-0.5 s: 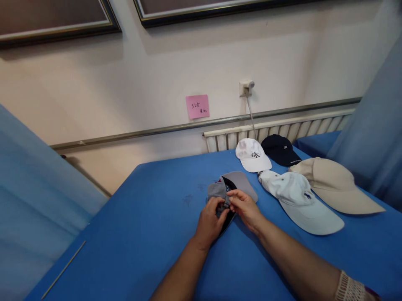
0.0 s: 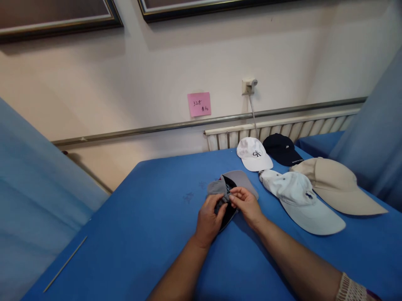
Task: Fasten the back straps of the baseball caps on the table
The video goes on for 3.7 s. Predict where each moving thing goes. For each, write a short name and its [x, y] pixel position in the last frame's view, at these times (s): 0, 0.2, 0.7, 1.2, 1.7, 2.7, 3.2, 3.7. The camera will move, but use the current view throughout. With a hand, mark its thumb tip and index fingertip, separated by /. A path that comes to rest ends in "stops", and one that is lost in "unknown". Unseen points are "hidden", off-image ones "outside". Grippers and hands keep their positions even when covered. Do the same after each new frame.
right hand: [229, 197]/[231, 194] [229, 197]/[231, 194] [227, 199]/[229, 196] [226, 201]/[224, 198] [229, 205]/[223, 201] [227, 204]/[227, 202] [229, 204]/[227, 204] [229, 207]/[226, 206]

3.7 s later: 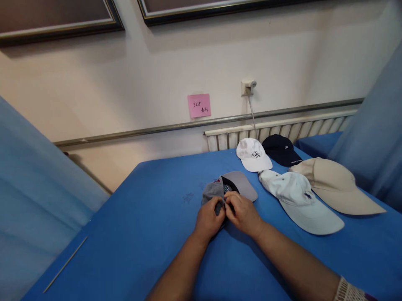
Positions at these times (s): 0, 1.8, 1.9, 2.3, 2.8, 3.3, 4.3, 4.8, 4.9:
gray baseball cap: [228, 189] [229, 193] [228, 195] [222, 201] [227, 177] [229, 181] [150, 194] [153, 200] [154, 202]
left hand: [224, 207]/[227, 203] [216, 207]/[216, 189] [216, 207]/[216, 189] [206, 196]/[209, 190] [192, 190]/[198, 189] [213, 195]/[224, 201] [141, 207]/[135, 204] unknown
right hand: [228, 207]/[226, 206] [246, 191]/[251, 180] [245, 189]/[251, 180] [235, 195]/[235, 197] [244, 191]/[238, 180] [245, 196]/[236, 178] [231, 207]/[225, 201] [237, 208]/[231, 203] [247, 211]/[242, 205]

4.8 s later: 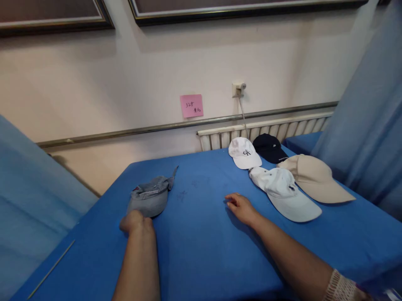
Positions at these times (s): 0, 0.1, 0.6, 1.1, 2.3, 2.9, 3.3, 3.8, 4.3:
pale blue baseball cap: [284, 192] [284, 192] [284, 192] [266, 190] [234, 188] stops
right hand: [228, 204]/[223, 200] [238, 206]/[233, 201] [310, 211]/[317, 205] [291, 207]/[292, 195] [216, 206]/[218, 202] [220, 204]/[221, 205] [221, 202]/[221, 203] [219, 207]/[215, 201] [220, 205]/[217, 201]

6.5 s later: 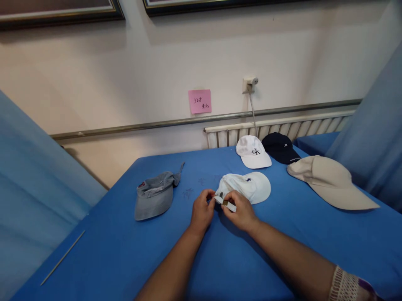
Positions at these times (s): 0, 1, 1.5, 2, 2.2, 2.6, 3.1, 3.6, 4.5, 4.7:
pale blue baseball cap: [243, 187] [243, 187] [234, 195] [233, 177] [227, 181] [157, 173] [156, 193] stops
white CK baseball cap: [253, 151] [253, 151] [253, 151] [253, 151] [253, 151] [253, 151] [253, 151] [251, 151] [234, 184] [233, 185]
left hand: [215, 198]/[216, 195] [221, 204]/[221, 202] [192, 194]/[190, 183] [205, 195]/[204, 189] [227, 201]/[223, 192] [151, 185]/[148, 181] [152, 194]/[144, 188] [194, 195]/[197, 191] [209, 191]/[210, 188] [209, 191]/[210, 189]
right hand: [224, 206]/[225, 202] [226, 204]/[224, 200] [251, 181]/[255, 173] [253, 178]/[249, 178] [239, 189]/[236, 182] [228, 204]/[226, 203] [251, 180]/[253, 177] [258, 164]/[261, 162] [232, 208]/[224, 196] [228, 209]/[217, 200]

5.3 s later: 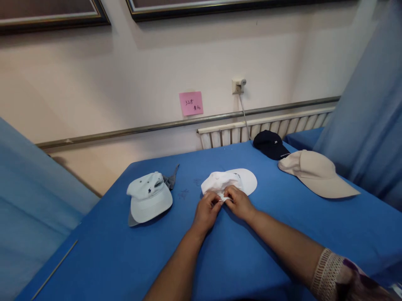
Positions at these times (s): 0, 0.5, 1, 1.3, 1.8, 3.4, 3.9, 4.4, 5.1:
white CK baseball cap: [229, 183] [230, 182] [232, 183] [229, 186] [222, 188] [150, 191] stops
beige baseball cap: [317, 173] [317, 173] [317, 173] [317, 173] [317, 173] [317, 173] [317, 173] [312, 169] [234, 189]
left hand: [224, 202]/[223, 201] [222, 202]/[220, 199] [221, 202]/[222, 199] [205, 190]/[209, 202] [205, 193]/[198, 186] [132, 210]/[126, 212] unknown
right hand: [227, 199]/[226, 198] [230, 193]/[230, 194] [224, 201]/[221, 197] [234, 191]/[231, 187] [249, 177]/[249, 177] [227, 198]/[225, 198] [252, 185]/[253, 181] [326, 183]/[339, 180] [261, 173]/[261, 173]

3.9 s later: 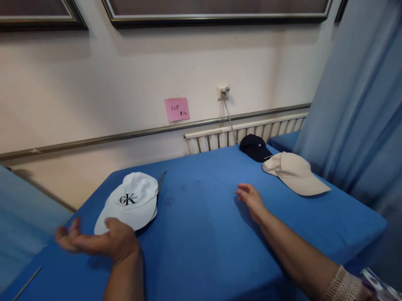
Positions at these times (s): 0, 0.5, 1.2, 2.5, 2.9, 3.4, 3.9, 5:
beige baseball cap: [295, 173] [291, 171] [220, 196] [223, 192] stops
right hand: [238, 190]/[239, 185] [303, 183]/[314, 179] [247, 177]/[246, 177] [217, 217]/[207, 212] [215, 218]/[206, 213] [215, 218]/[207, 213] [218, 218]/[208, 213] [216, 213]/[212, 212]

